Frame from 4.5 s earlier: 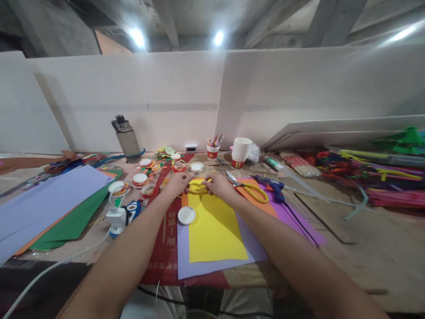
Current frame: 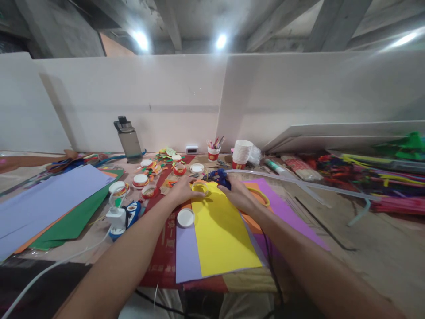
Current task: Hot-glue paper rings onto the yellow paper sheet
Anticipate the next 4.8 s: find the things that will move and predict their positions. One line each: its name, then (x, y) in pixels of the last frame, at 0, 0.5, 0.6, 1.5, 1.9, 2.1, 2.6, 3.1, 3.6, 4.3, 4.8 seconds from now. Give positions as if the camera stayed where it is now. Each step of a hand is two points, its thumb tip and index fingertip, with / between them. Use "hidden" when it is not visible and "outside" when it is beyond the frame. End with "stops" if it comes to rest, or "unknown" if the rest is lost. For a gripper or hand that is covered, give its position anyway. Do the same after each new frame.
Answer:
blue hot glue gun: (220, 177) (218, 178) (218, 179) (216, 180) (216, 180) (216, 179) (215, 180) (215, 181) (214, 182) stops
right hand: (220, 185)/(218, 179) (221, 186)/(217, 183) (220, 186)/(215, 181) (218, 188)/(216, 184) (219, 188)/(216, 183) (218, 188)/(215, 183) (217, 189)/(214, 184) (216, 189)/(214, 185) stops

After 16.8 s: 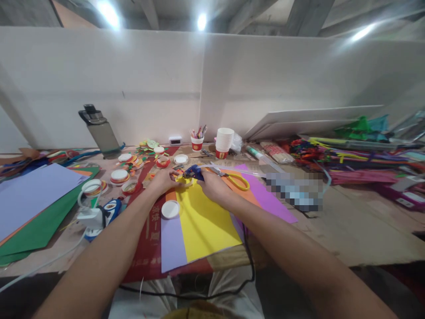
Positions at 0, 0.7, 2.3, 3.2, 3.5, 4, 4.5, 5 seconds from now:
blue hot glue gun: (195, 173) (195, 173) (196, 173) (202, 166) (203, 165) (205, 165) (203, 165) (207, 165)
yellow paper sheet: (205, 220) (205, 220) (205, 220) (205, 220) (208, 220) (208, 221) (211, 219) (213, 217)
paper ring: (184, 182) (178, 184) (178, 184) (174, 186) stops
left hand: (182, 184)/(179, 176) (183, 186)/(179, 178) (182, 186)/(179, 177) (172, 176)/(176, 176) (172, 181)/(176, 178) (170, 181)/(171, 182) unknown
right hand: (198, 181)/(198, 175) (199, 181)/(198, 176) (201, 181)/(199, 176) (204, 175)/(202, 171) stops

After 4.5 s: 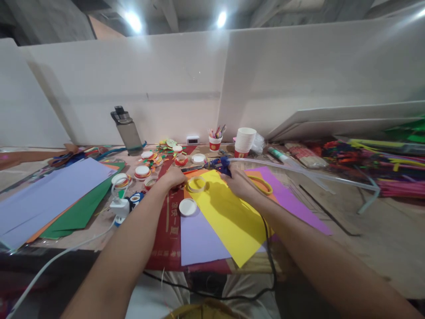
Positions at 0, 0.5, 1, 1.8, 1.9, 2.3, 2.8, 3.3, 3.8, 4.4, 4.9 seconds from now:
blue hot glue gun: (222, 164) (226, 164) (228, 162) (231, 166) (229, 166) (226, 158) (223, 155) (226, 158) (224, 167) (214, 178) (211, 180)
yellow paper sheet: (229, 219) (232, 217) (235, 218) (240, 218) (241, 219) (238, 214) (233, 201) (236, 200) (233, 203) (228, 204) (226, 204)
right hand: (222, 173)/(221, 171) (225, 173)/(224, 171) (225, 172)/(225, 170) (228, 175)/(227, 170) (228, 175)/(227, 171) (223, 166)/(222, 162) (219, 163)/(219, 159) (224, 168)/(223, 165) (224, 176)/(222, 173) (218, 186)/(215, 182) (216, 186)/(212, 184)

